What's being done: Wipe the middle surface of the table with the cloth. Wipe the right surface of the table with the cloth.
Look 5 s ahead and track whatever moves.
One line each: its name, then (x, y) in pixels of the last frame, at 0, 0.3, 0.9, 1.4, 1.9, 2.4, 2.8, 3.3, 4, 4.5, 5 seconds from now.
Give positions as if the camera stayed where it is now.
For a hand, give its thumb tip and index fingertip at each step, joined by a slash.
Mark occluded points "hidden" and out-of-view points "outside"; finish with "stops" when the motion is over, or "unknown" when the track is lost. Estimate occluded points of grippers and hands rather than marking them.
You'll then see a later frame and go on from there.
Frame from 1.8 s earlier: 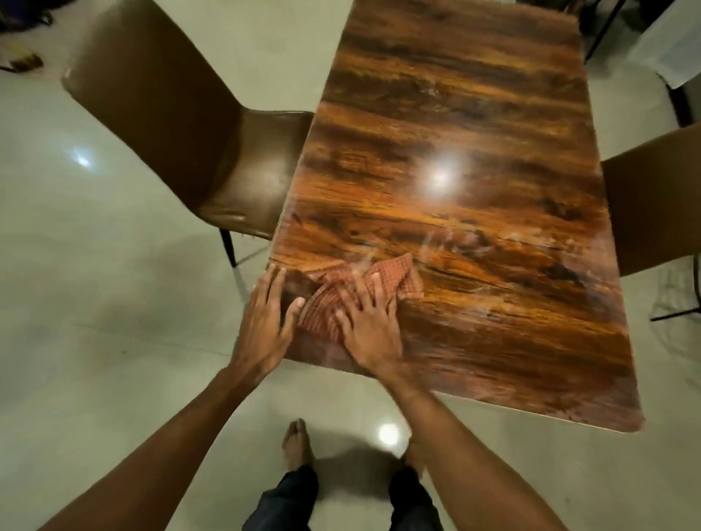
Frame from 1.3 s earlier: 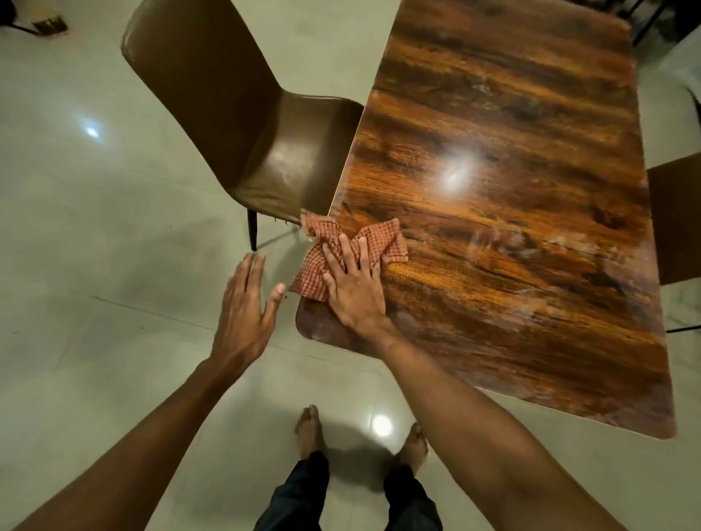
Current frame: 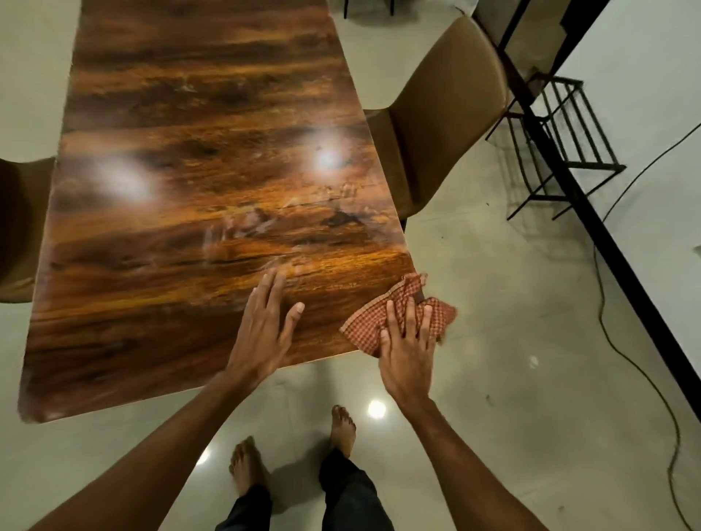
red checkered cloth: (399, 317) (376, 283) (232, 264) (120, 294) (39, 289) (121, 317) (323, 213) (341, 160) (369, 213) (352, 178) (324, 137)
left hand: (299, 306)/(282, 270) (294, 291)/(278, 258) (166, 273)/(148, 251) (40, 289)/(23, 277) outside (28, 319)/(2, 314) (243, 240)/(217, 225) (294, 196)/(267, 183) (330, 216)/(304, 201) (329, 186)/(302, 174) (319, 131)/(293, 127)
right hand: (389, 331)/(398, 303) (357, 302)/(364, 274) (205, 308)/(203, 280) (112, 332)/(105, 311) (33, 335)/(14, 308) (124, 353)/(110, 334) (316, 240)/(309, 214) (335, 184)/(328, 165) (367, 242)/(357, 217) (347, 204)/(338, 183) (332, 168)/(315, 162)

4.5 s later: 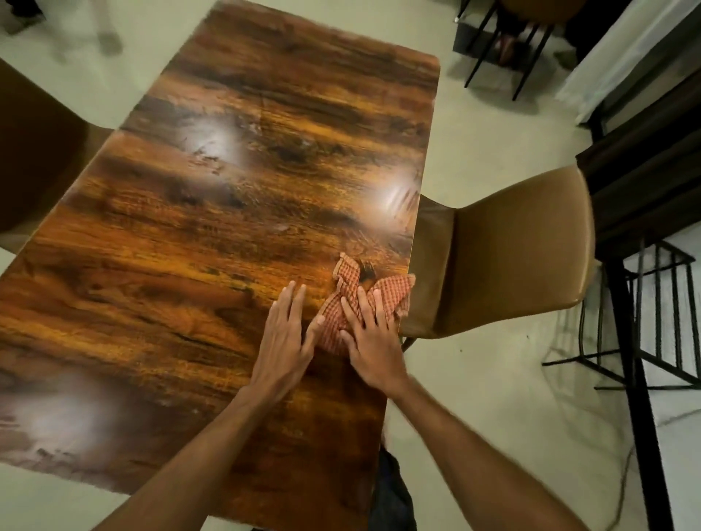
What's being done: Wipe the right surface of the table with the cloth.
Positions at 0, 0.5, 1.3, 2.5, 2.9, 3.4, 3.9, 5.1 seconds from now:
red checkered cloth: (361, 301) (357, 237) (385, 232) (168, 382) (271, 443) (321, 478) outside (330, 457)
left hand: (320, 316)/(302, 285) (345, 242)/(323, 223) (355, 230)/(332, 214) (103, 427)/(89, 391) (127, 463)/(118, 414) (109, 465)/(111, 411) outside (198, 495)/(194, 432)
right hand: (341, 329)/(345, 298) (346, 278)/(335, 260) (389, 258)/(375, 239) (133, 440)/(133, 401) (232, 485)/(244, 439) (293, 492)/(320, 459) outside (315, 479)/(334, 439)

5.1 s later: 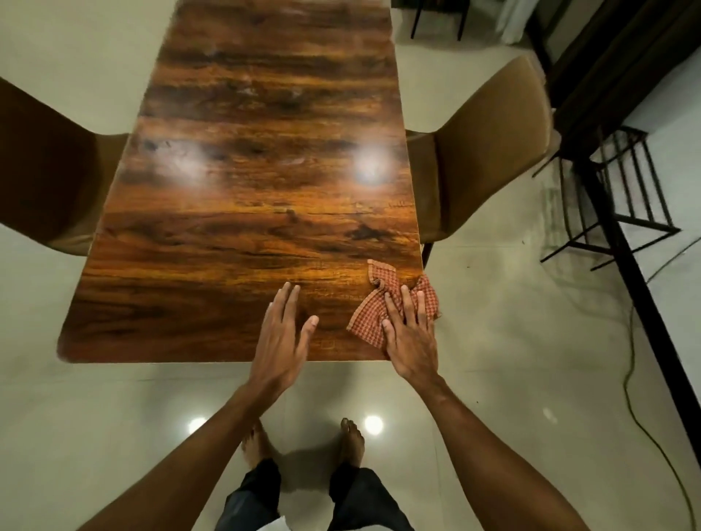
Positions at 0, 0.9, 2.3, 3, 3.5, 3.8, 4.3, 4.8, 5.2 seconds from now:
red checkered cloth: (392, 304) (126, 278) (274, 149) (182, 197) (267, 169) (234, 123) (154, 170) (161, 136) (171, 69)
left hand: (314, 317)/(295, 287) (67, 277)/(64, 259) (129, 151)/(135, 134) (125, 130)/(143, 117) (182, 136)/(200, 121) (166, 106)/(185, 94) (100, 84)/(131, 79) (103, 62)/(134, 58) (126, 19)/(151, 20)
right hand: (386, 321)/(391, 293) (71, 347)/(71, 296) (249, 155)/(270, 142) (156, 206)/(182, 194) (244, 171)/(268, 164) (199, 126)/(222, 116) (137, 165)/(163, 165) (143, 130)/(168, 133) (160, 66)/(181, 64)

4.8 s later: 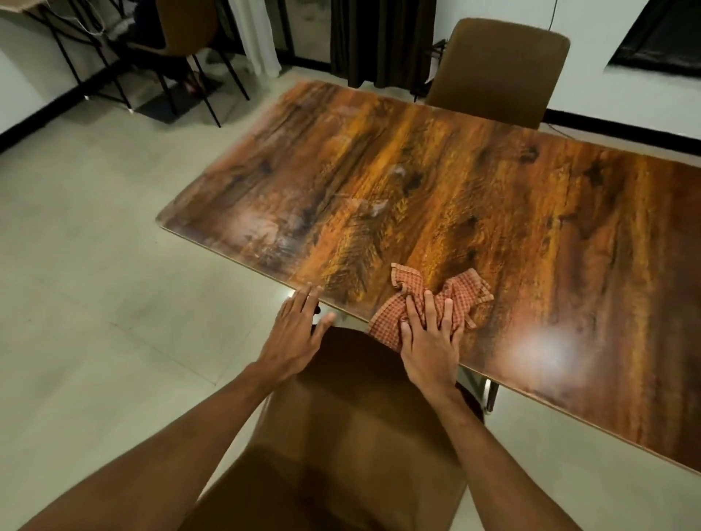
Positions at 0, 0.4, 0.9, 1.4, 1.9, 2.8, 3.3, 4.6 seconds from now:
red checkered cloth: (427, 304) (314, 266) (195, 217) (186, 198) (283, 200) (247, 137) (275, 106) (308, 132)
left hand: (333, 310)/(320, 281) (222, 279)/(225, 258) (129, 238)/(137, 221) (137, 207)/(141, 192) (207, 167)/(215, 153) (202, 128)/(207, 122) (248, 107)/(246, 102) (287, 104)/(284, 94)
right hand: (405, 324)/(413, 300) (291, 281)/(303, 257) (175, 239)/(186, 218) (159, 232)/(161, 201) (250, 207)/(272, 197) (220, 157)/(231, 146) (260, 125)/(263, 113) (297, 148)/(299, 135)

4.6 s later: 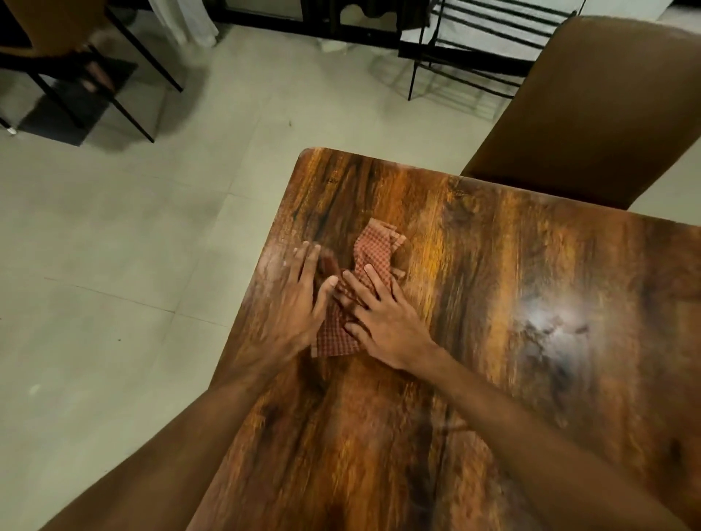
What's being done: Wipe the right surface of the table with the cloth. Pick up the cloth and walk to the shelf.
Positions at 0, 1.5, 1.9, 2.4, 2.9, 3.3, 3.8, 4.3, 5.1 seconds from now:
red checkered cloth: (357, 285) (515, 250) (489, 389) (435, 442) outside (405, 493) (318, 311) (283, 253) (447, 223)
left hand: (329, 274)/(312, 241) (453, 292)/(442, 255) (435, 354)/(425, 313) (368, 431)/(359, 378) outside/(264, 460) outside/(243, 464) (223, 444)/(201, 398) (226, 362)/(206, 331) (275, 371)/(254, 329)
right hand: (349, 323)/(342, 288) (492, 277)/(499, 247) (467, 426)/(475, 387) (414, 480)/(425, 433) outside (381, 527)/(395, 475) (296, 350)/(297, 311) (274, 289)/(265, 256) (415, 244)/(426, 214)

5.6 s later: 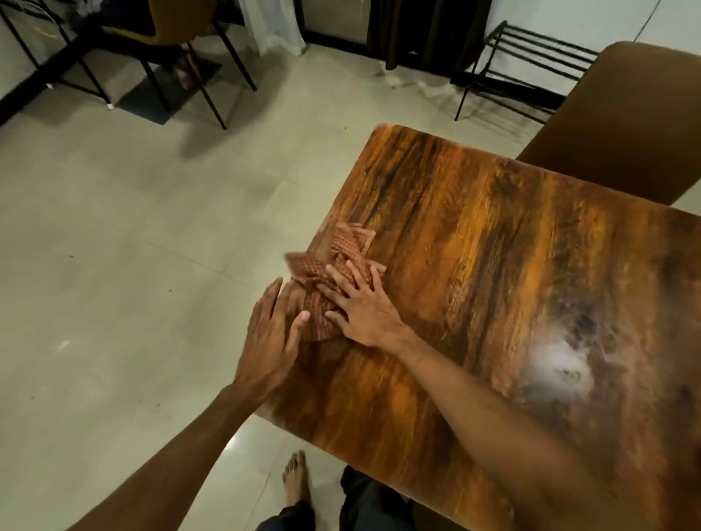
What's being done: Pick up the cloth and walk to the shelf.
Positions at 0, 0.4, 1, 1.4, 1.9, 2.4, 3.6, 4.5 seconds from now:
red checkered cloth: (332, 276) (281, 317) (495, 474) (526, 378) (560, 256) (424, 148) (294, 321) (171, 114)
left hand: (304, 311)/(291, 280) (215, 368)/(204, 335) (268, 402)/(263, 355) (365, 367)/(357, 323) (413, 269)/(397, 238) (359, 263)/(345, 237) (252, 326)/(257, 321) (126, 108)/(127, 81)
right hand: (330, 311)/(325, 282) (260, 368)/(261, 332) (451, 487)/(484, 453) (478, 387)/(501, 357) (526, 263)/(545, 245) (402, 166)/(407, 149) (310, 324)/(327, 308) (212, 112)/(215, 94)

